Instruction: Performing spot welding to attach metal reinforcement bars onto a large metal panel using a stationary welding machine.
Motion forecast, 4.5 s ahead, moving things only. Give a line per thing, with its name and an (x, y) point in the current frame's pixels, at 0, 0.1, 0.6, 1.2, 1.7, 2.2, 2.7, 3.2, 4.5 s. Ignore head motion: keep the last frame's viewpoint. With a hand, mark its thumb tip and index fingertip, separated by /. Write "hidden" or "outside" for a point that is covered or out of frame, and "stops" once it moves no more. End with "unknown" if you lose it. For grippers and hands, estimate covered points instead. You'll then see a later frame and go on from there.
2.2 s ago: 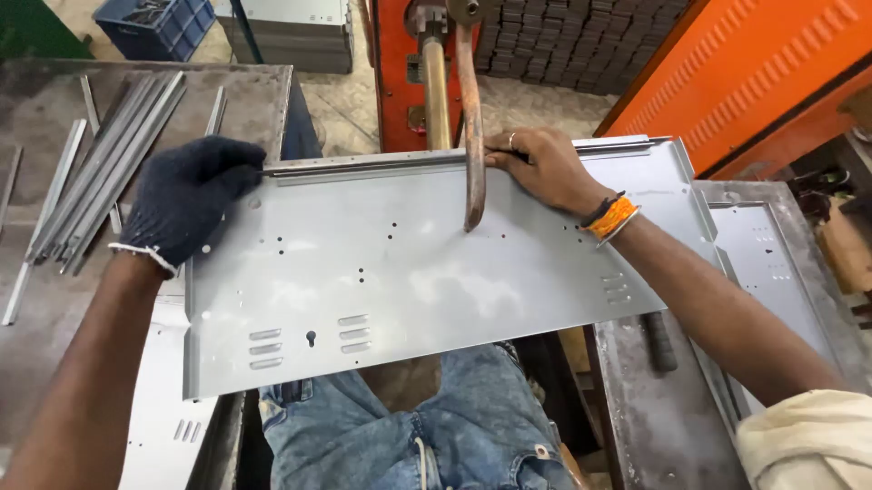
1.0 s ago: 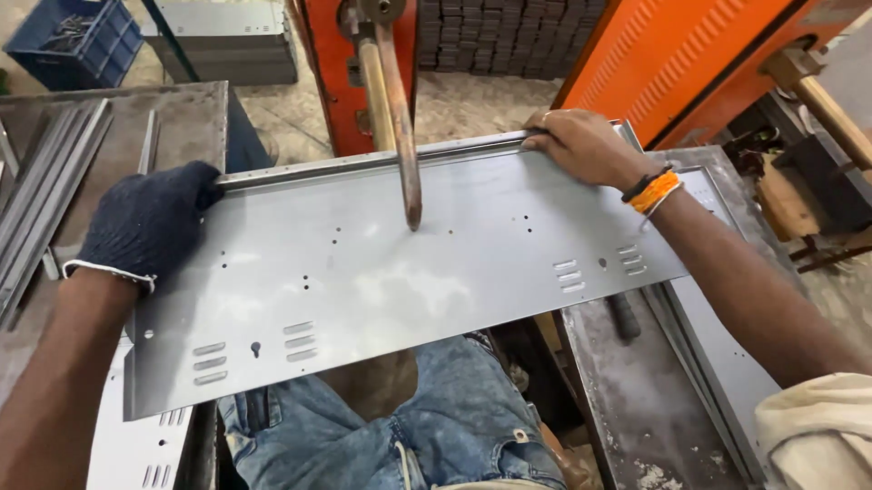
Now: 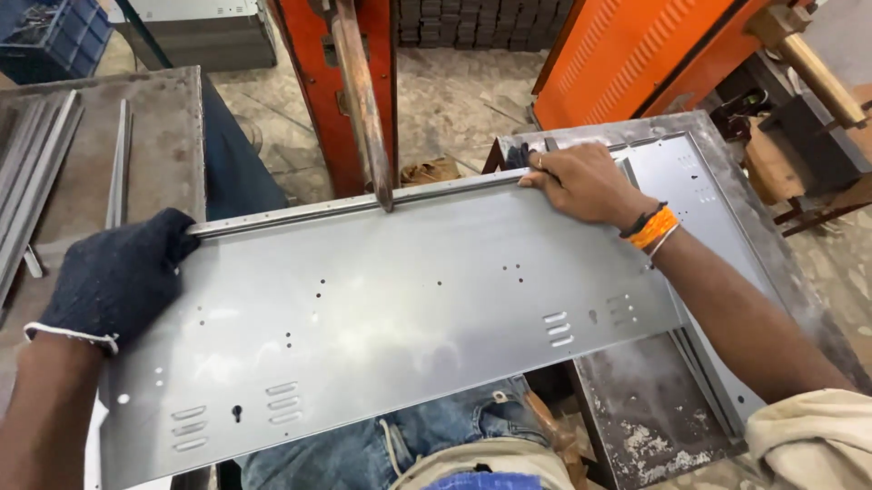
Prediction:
large vented metal panel: (388, 313) (394, 318) (465, 297) (475, 301) (557, 278) (558, 279) (351, 315) (246, 341) (137, 386)
long metal guide bar: (402, 199) (407, 204) (465, 191) (481, 197) (540, 183) (551, 182) (374, 197) (259, 238) (149, 274)
thin metal reinforcement strip: (388, 204) (393, 209) (452, 199) (468, 204) (526, 190) (537, 189) (362, 203) (247, 245) (121, 281)
left hand: (182, 258)/(182, 239) (187, 256)/(185, 235) (278, 229)/(272, 219) (293, 231)/(298, 214) (355, 173)/(347, 148) (337, 158)/(351, 147) (177, 249)/(148, 273) (337, 225)/(313, 225) (241, 256)/(223, 262)
right hand: (523, 180)/(546, 178) (526, 182)/(548, 181) (488, 185)/(511, 179) (507, 192)/(522, 185) (554, 175)/(597, 179) (570, 179)/(587, 176) (498, 173)/(504, 159) (441, 194)/(459, 198) (418, 194)/(443, 199)

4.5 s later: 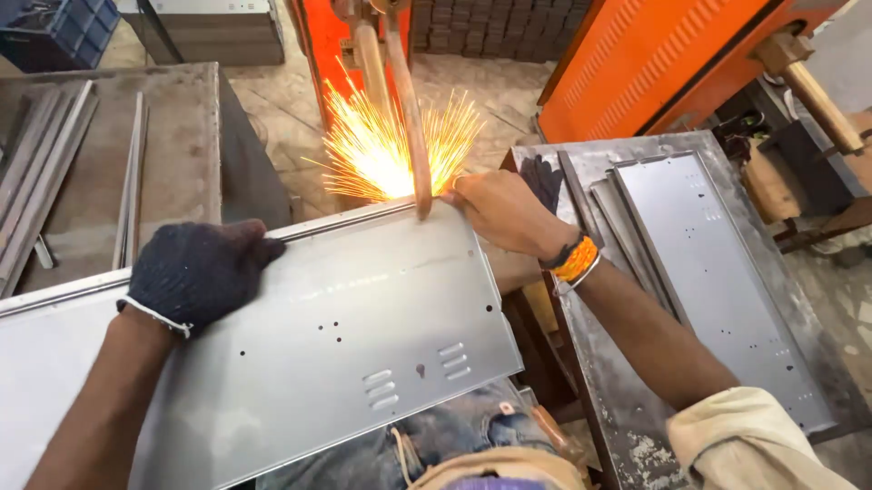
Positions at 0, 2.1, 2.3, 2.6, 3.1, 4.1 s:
large vented metal panel: (177, 378) hidden outside stops
long metal guide bar: (184, 265) (353, 315) (349, 324) (354, 267) (494, 309) (693, 308)
thin metal reinforcement strip: (170, 272) hidden outside stops
right hand: (450, 200)/(472, 206) (452, 316)/(465, 305) (412, 320)/(434, 305) (458, 301)/(489, 304) (523, 346)/(528, 338) (669, 306)/(684, 300)

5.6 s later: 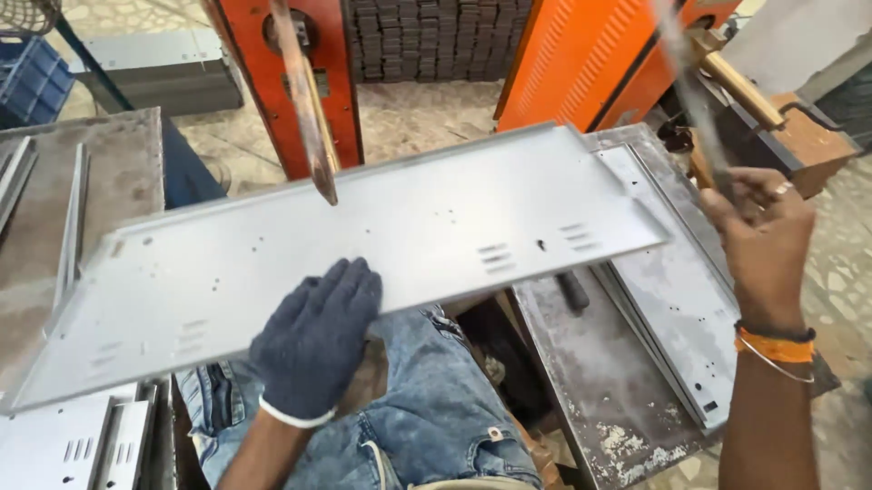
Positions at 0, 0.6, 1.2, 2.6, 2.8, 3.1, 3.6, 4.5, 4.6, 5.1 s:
large vented metal panel: (347, 259) (283, 263) (371, 228) (378, 242) (359, 250) (348, 261) (332, 275) (336, 261) stops
long metal guide bar: (708, 143) (338, 188) (359, 140) (359, 144) (347, 143) (330, 151) (324, 158) (282, 167) (283, 167) (303, 162)
thin metal reinforcement strip: hidden hidden hidden (86, 217) (83, 233) (119, 234) (217, 238) (272, 179) (273, 178) (292, 172)
left hand: (361, 307)/(370, 276) (350, 312)/(360, 272) (100, 344)/(88, 338) outside outside unknown
right hand: (714, 191)/(729, 183) (359, 191)/(362, 170) (380, 137)/(404, 141) (390, 151)/(392, 143) (370, 147)/(370, 135) (357, 146)/(363, 139) (346, 145)/(348, 143) (337, 158)/(329, 141) (338, 157)/(329, 141) (355, 155)/(359, 145)

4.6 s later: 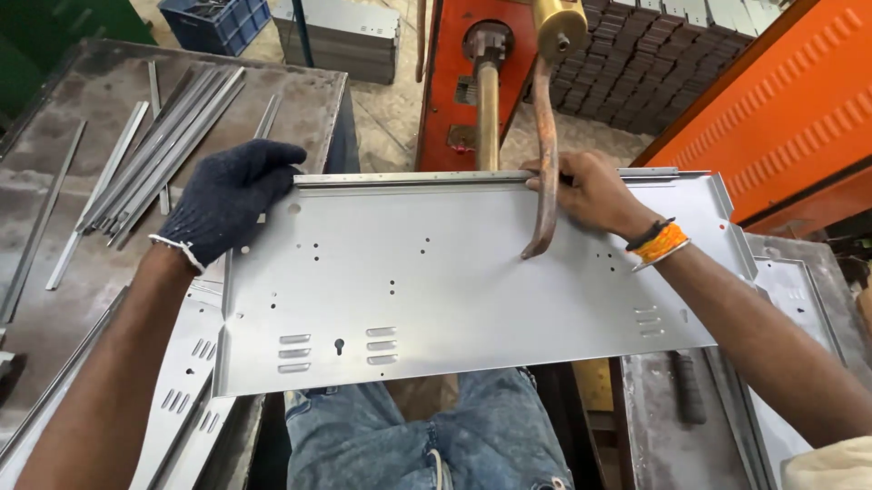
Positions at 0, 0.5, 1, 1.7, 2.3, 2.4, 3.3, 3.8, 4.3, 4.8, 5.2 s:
large vented metal panel: (480, 276) (481, 275) (468, 282) (472, 277) (458, 288) (463, 304) (476, 367) (533, 363) (555, 356) (571, 363) (633, 373)
long metal guide bar: (486, 181) (502, 182) (515, 184) (505, 184) (512, 189) (520, 198) (524, 257) (586, 260) (600, 256) (621, 271) (664, 270)
thin metal reinforcement strip: (473, 188) (488, 186) (500, 190) (491, 190) (497, 193) (505, 200) (509, 259) (570, 261) (584, 259) (605, 272) (647, 272)
left hand: (289, 179)/(296, 159) (315, 183)/(323, 164) (317, 179)/(332, 162) (302, 193)/(324, 163) (292, 187)/(316, 163) (289, 198)/(314, 173) (306, 249)/(322, 223) (372, 243)/(380, 227) (394, 238)/(410, 219) (418, 247)/(426, 235) (489, 229)/(478, 234)
right hand: (534, 187)/(528, 167) (547, 190)/(550, 179) (574, 189)/(574, 177) (568, 187)/(564, 173) (627, 197)/(638, 201) (636, 210)/(647, 216) (663, 273)/(672, 273) (611, 269)/(622, 266) (619, 260)/(633, 262) (630, 275)/(646, 276) (671, 276)/(696, 278)

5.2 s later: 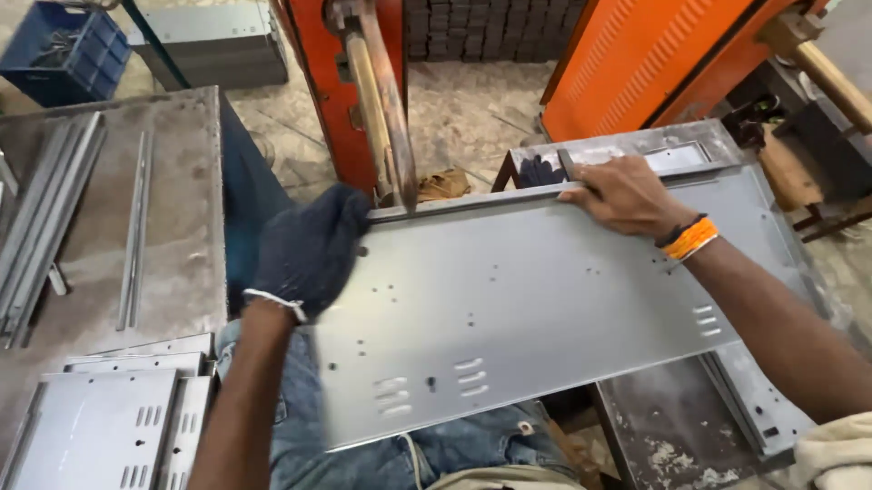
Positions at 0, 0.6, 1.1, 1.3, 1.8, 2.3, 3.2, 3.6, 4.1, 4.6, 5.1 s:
large vented metal panel: (545, 299) (581, 303) (548, 293) (457, 298) (305, 340) (309, 347) (187, 380) (208, 397) (305, 445) (279, 474) outside
long metal guide bar: (545, 195) (577, 203) (558, 190) (478, 189) (337, 226) (334, 235) (216, 268) (229, 294) (320, 352) (368, 332) (365, 318)
thin metal reinforcement strip: (531, 201) (564, 209) (544, 196) (464, 195) (323, 232) (319, 242) (200, 274) (213, 303) (110, 386) (19, 460) outside
left hand: (361, 208)/(358, 216) (386, 185)/(393, 190) (380, 191)/(366, 201) (286, 215)/(262, 232) (317, 240)/(300, 212) (378, 233)/(360, 235) (270, 268)/(247, 274) (297, 293)/(265, 300) (358, 356)/(330, 350) (252, 399)/(248, 375) outside
right hand: (563, 197)/(588, 192) (599, 201)/(612, 192) (569, 196)/(586, 181) (524, 192)/(530, 168) (458, 208)/(473, 204) (445, 218)/(471, 216) (478, 222)/(461, 216) (460, 235)/(457, 221) (402, 345)/(397, 311) (411, 307)/(410, 299) (439, 321)/(442, 318)

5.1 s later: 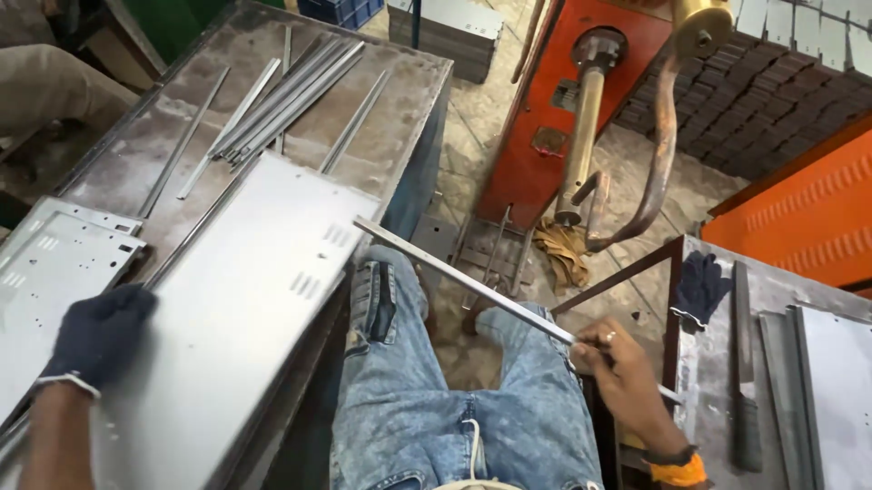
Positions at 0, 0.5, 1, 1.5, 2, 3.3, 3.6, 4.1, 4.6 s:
large vented metal panel: (218, 340) (284, 272) stops
large vented metal panel: (842, 408) (842, 408) (842, 408) (842, 408) (842, 408) (722, 339) (629, 264) (592, 244) (605, 243)
long metal guide bar: (511, 306) (413, 284) (465, 308) (800, 487) outside outside outside (623, 187) (676, 188)
left hand: (153, 300)/(145, 296) (272, 346)/(257, 330) (426, 277)/(437, 279) (660, 385)/(661, 395) (714, 398)/(708, 409) (652, 382)/(690, 364) (605, 328)/(642, 303) (610, 331)/(635, 299) (413, 229)/(404, 214)
right hand: (579, 347)/(582, 346) (486, 318)/(492, 316) (504, 349)/(525, 334) (784, 449)/(783, 445) outside/(830, 484) outside outside (659, 203)/(673, 179) (688, 193)/(685, 185)

